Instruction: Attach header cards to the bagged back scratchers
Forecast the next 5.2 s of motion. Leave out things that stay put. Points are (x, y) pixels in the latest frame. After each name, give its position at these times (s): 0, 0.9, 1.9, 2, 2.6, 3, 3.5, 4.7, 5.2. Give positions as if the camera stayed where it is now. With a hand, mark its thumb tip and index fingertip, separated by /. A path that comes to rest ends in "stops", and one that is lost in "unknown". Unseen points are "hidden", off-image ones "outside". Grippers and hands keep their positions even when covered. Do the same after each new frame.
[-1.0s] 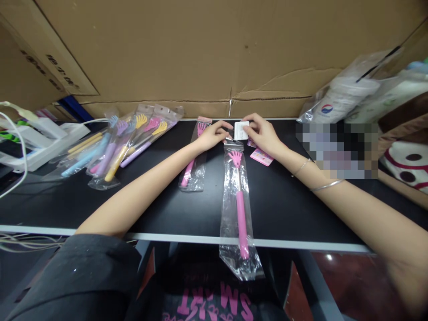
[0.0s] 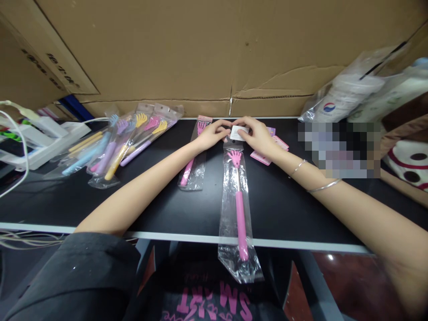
right hand: (236, 132)/(232, 127) (236, 128)/(240, 124) (236, 126)/(240, 127) (235, 127)/(239, 127) (237, 131)/(239, 127) (236, 134)/(237, 127) (237, 128)/(240, 126) (237, 128)/(241, 124) (235, 131)/(237, 127)

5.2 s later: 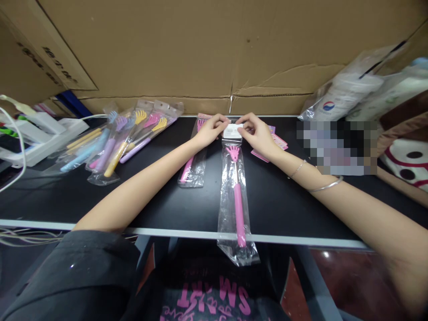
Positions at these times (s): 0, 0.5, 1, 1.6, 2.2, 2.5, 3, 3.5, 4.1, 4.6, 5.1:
left hand: (230, 123)/(229, 124) (228, 122)/(228, 124) (229, 122)/(228, 125) (229, 122)/(228, 125) (229, 122)/(228, 125) (228, 118)/(228, 125) (230, 116)/(228, 124) (229, 123)/(230, 126) (229, 128)/(231, 125) (230, 131)/(232, 125) (233, 134)/(233, 127)

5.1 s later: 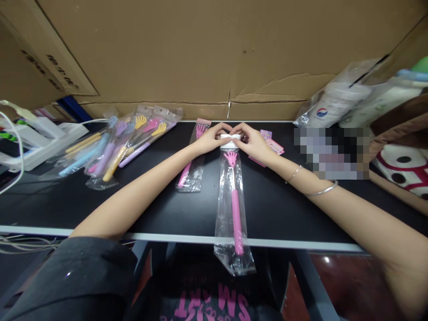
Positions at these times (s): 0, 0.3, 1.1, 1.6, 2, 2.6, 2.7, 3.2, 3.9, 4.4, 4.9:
left hand: (231, 139)/(231, 132) (232, 143)/(231, 134) (224, 144)/(231, 135) (223, 144)/(231, 136) (225, 144)/(231, 136) (228, 145)/(231, 136) (229, 145)/(231, 136) (224, 144)/(231, 137) (230, 144)/(230, 136) (227, 145)/(230, 138) (225, 146)/(231, 139)

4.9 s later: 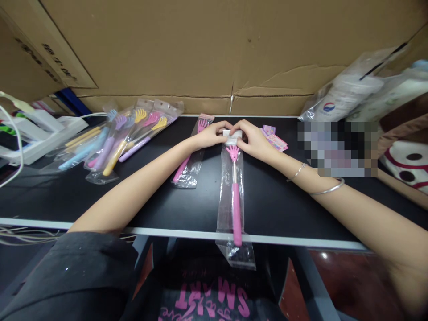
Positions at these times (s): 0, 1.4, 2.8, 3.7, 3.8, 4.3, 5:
pink back scratcher in clear bag: (235, 196) (238, 194) (255, 192) (250, 188) (244, 188) (236, 188) (236, 187)
left hand: (227, 142)/(233, 134) (226, 141)/(233, 129) (233, 139)/(234, 130) (226, 130)/(232, 124) (226, 129)/(232, 124) (226, 135)/(227, 133) (225, 137)/(226, 133)
right hand: (237, 141)/(231, 136) (238, 141)/(234, 133) (235, 131)/(236, 133) (237, 133)/(239, 136) stops

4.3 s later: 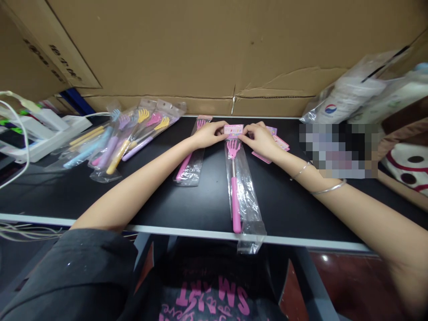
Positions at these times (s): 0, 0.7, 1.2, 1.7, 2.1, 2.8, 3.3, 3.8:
pink back scratcher in clear bag: (237, 188) (237, 188) (236, 188) (239, 191) (243, 191) (244, 191) (241, 184) (242, 180)
pink and white header card: (233, 130) (233, 131) (234, 131) (234, 131) (234, 132) (234, 133) (238, 123) (240, 121)
left hand: (228, 136)/(229, 134) (227, 137)/(228, 133) (228, 137)/(228, 134) (232, 143)/(229, 136) (230, 155)/(232, 137) (232, 155)/(233, 136) (236, 142)/(232, 141) (239, 154)/(233, 156)
right hand: (238, 135)/(242, 139) (237, 136)/(240, 139) (237, 136)/(240, 140) (237, 136)/(241, 139) (236, 136)/(241, 140) (235, 135)/(240, 140) (241, 127)/(243, 132) (243, 127)/(247, 131)

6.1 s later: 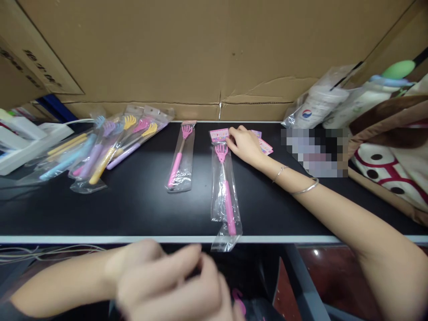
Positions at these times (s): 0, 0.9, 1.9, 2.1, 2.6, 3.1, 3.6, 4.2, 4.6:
left hand: (148, 316)/(173, 306) (212, 138)/(214, 133) (212, 139)/(211, 137) (212, 139)/(211, 138) stops

